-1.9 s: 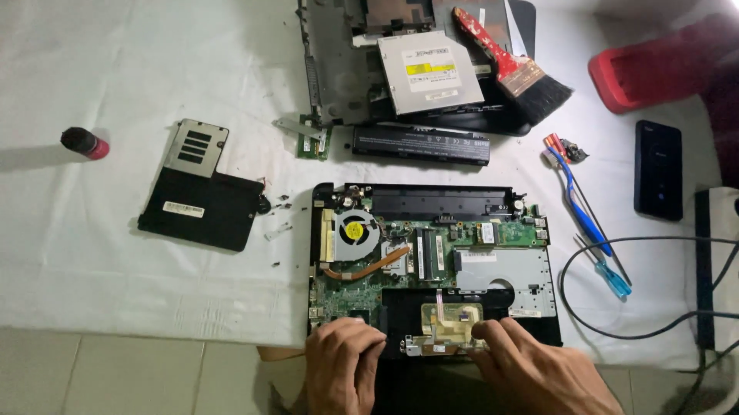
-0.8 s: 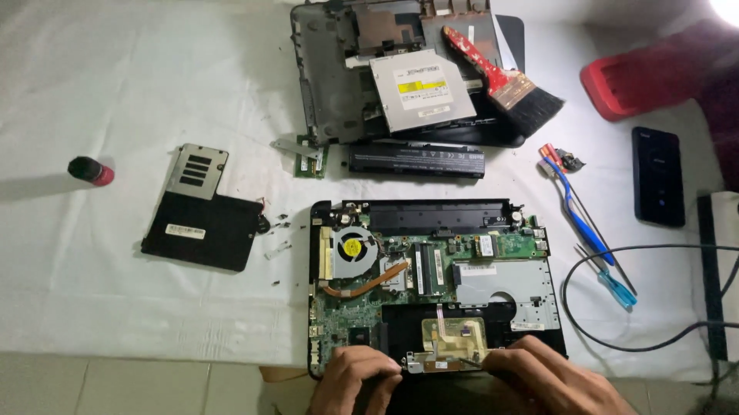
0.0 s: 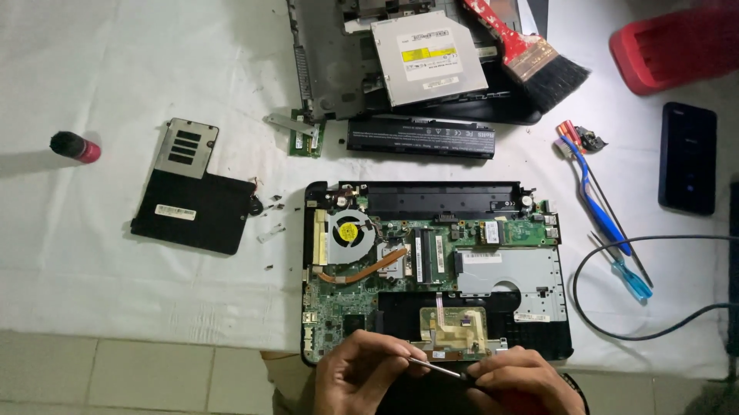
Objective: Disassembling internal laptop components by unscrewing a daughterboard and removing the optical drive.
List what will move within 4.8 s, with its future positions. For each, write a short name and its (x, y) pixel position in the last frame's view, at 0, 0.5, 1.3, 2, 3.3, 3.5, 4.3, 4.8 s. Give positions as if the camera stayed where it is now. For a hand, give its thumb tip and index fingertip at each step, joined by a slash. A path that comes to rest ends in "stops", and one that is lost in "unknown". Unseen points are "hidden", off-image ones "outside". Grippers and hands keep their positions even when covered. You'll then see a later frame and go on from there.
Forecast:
left hand: (405, 358)/(406, 351) (400, 347)/(404, 348) (410, 365)/(405, 344) (357, 345)/(356, 319) (323, 320)/(317, 310) (333, 325)/(326, 311) (336, 322)/(333, 312) (347, 342)/(335, 341)
right hand: (467, 401)/(483, 377) outside/(477, 386) (464, 404)/(461, 356) (412, 374)/(409, 353) (411, 375)/(416, 355) (406, 396)/(409, 370) (414, 399)/(412, 362) (428, 394)/(419, 372)

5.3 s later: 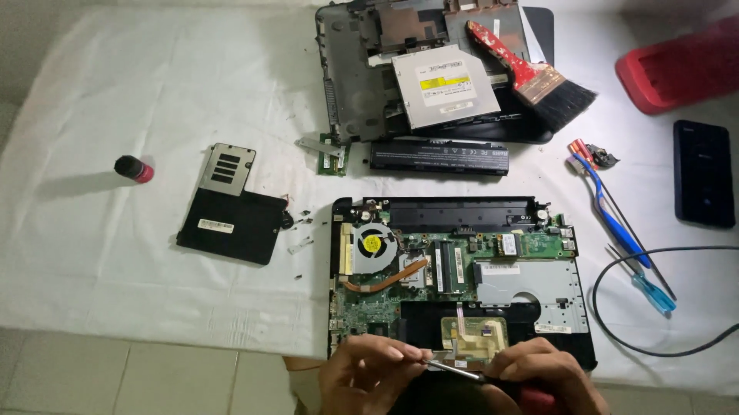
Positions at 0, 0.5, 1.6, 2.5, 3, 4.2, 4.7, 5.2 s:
red-handled screwdriver: (485, 379) (514, 388) (592, 400) (589, 403) (587, 395) (550, 372) (547, 372) (561, 374)
left hand: (421, 369)/(400, 355) (470, 380)/(463, 363) (517, 366)/(515, 354) (522, 365)/(516, 355) (522, 370)/(520, 357) (521, 373)/(521, 359) (522, 371)/(522, 359) (513, 401)/(521, 390)
right hand: (503, 403)/(507, 371) (510, 395)/(530, 374) outside/(585, 373) (573, 410)/(575, 376) (574, 405)/(566, 366) (557, 384)/(559, 363) (553, 384)/(562, 366) (570, 383)/(557, 357)

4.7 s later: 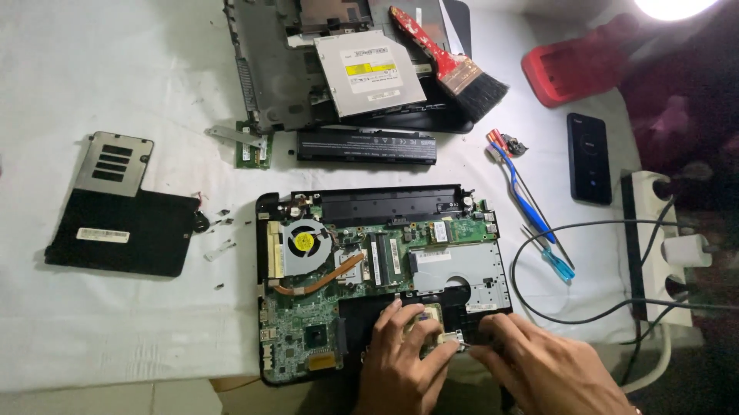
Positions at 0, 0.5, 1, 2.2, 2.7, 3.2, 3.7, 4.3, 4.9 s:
red-handled screwdriver: (476, 347) (487, 346) (479, 338) (478, 345) (515, 284) (516, 276) (545, 274) (536, 275) (430, 398)
left hand: (454, 351)/(453, 339) (448, 385)/(455, 373) (240, 305)/(224, 285) (232, 237)/(228, 227) (213, 286)/(212, 283) (209, 280)/(206, 281) (224, 278)/(210, 273) (228, 275)/(219, 266) (232, 273)/(223, 263)
right hand: (481, 357)/(488, 339) (495, 353)/(483, 331) (482, 347)/(480, 317) (478, 353)/(467, 330) (523, 283)/(531, 268) (519, 278)/(530, 265) (551, 282)/(561, 272) (531, 281)/(544, 264) (419, 396)/(428, 392)

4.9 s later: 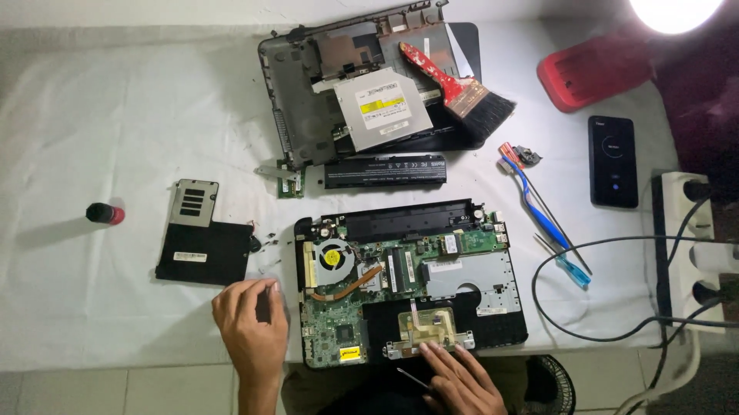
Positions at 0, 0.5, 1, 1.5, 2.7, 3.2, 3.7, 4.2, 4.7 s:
red-handled screwdriver: (432, 392) (436, 383) (521, 307) (533, 309) (526, 306) (524, 303) (525, 303) (524, 301) (518, 300)
black coin-cell battery with wires: (254, 244) (254, 244) (254, 244) (254, 244) (353, 296) (355, 295) (342, 318) (347, 314) (354, 301)
left hand: (275, 288)/(268, 280) (278, 288)/(268, 280) (274, 286)/(265, 277) (258, 260)/(241, 249) (352, 306)/(353, 294) (354, 303)/(355, 292) (343, 313)/(343, 309) (344, 307)/(347, 304) (354, 304)/(356, 299)
right hand: (422, 390)/(430, 387) (425, 382)/(430, 376) (505, 297)/(506, 292) (524, 287)/(509, 290) (519, 294)/(512, 293) (516, 292)/(512, 293) (516, 293)/(510, 292) (514, 293)/(510, 291) (507, 287)/(504, 288)

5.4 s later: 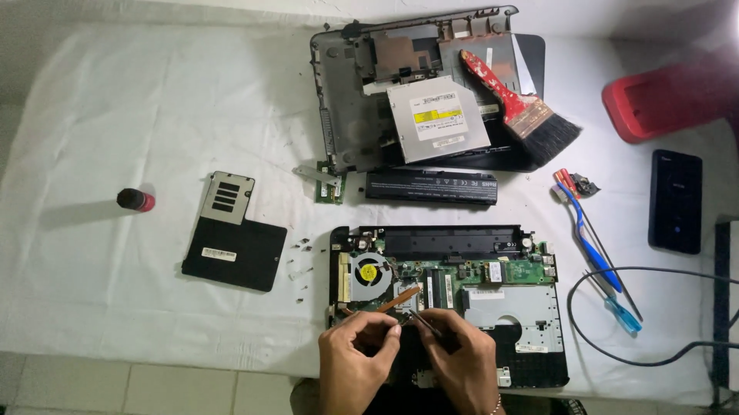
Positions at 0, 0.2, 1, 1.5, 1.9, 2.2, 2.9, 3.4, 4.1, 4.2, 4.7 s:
red-handled screwdriver: (441, 335) (438, 337) (436, 333) (436, 329) (435, 327) (448, 335) (444, 334) (443, 333) (451, 338) (455, 339) (479, 340)
left hand: (398, 328)/(400, 326) (398, 329)/(400, 324) (399, 328)/(401, 324) (397, 327)/(398, 323) (395, 326)/(390, 321) (391, 332)/(386, 314) (385, 327)/(386, 314) (380, 325)/(368, 320) (296, 299)/(290, 286) (294, 292)/(289, 274) (298, 284)/(294, 281)
right hand: (419, 331)/(420, 314) (419, 331)/(417, 315) (415, 327)/(416, 320) (414, 324)/(416, 325) (413, 324)/(418, 328) (427, 327)/(426, 329) (429, 331)/(429, 330) (428, 331)/(429, 330) (431, 332)/(432, 332) (433, 334)/(434, 331) (457, 333)/(456, 332)

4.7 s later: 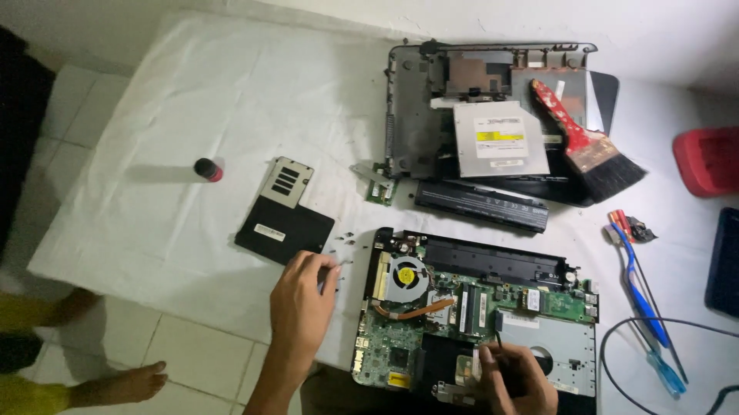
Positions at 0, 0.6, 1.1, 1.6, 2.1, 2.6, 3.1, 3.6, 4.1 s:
red-handled screwdriver: (505, 362) (537, 377) (567, 392) (575, 414) (576, 406) outside hidden hidden hidden
silver optical drive: (500, 139) (500, 139) (500, 139) (501, 138) (515, 153) (522, 353) (494, 378) (494, 378) (503, 385)
small metal bracket: (343, 264) (453, 359) (525, 353) (530, 360) (534, 362) (645, 381) hidden hidden hidden
left hand: (337, 272)/(334, 268) (455, 364)/(455, 354) (468, 306)/(458, 263) (480, 130)/(462, 111) (500, 137)/(490, 128) (501, 348)/(508, 335) (476, 382)/(485, 372) (484, 395)/(490, 369) (515, 395)/(519, 371)
right hand: (483, 350)/(482, 349) (466, 375)/(455, 355) (529, 367)/(533, 356) (542, 375)/(537, 371) (543, 373)/(544, 365) (647, 387)/(651, 386) outside/(531, 402) outside/(526, 395) outside/(523, 399)

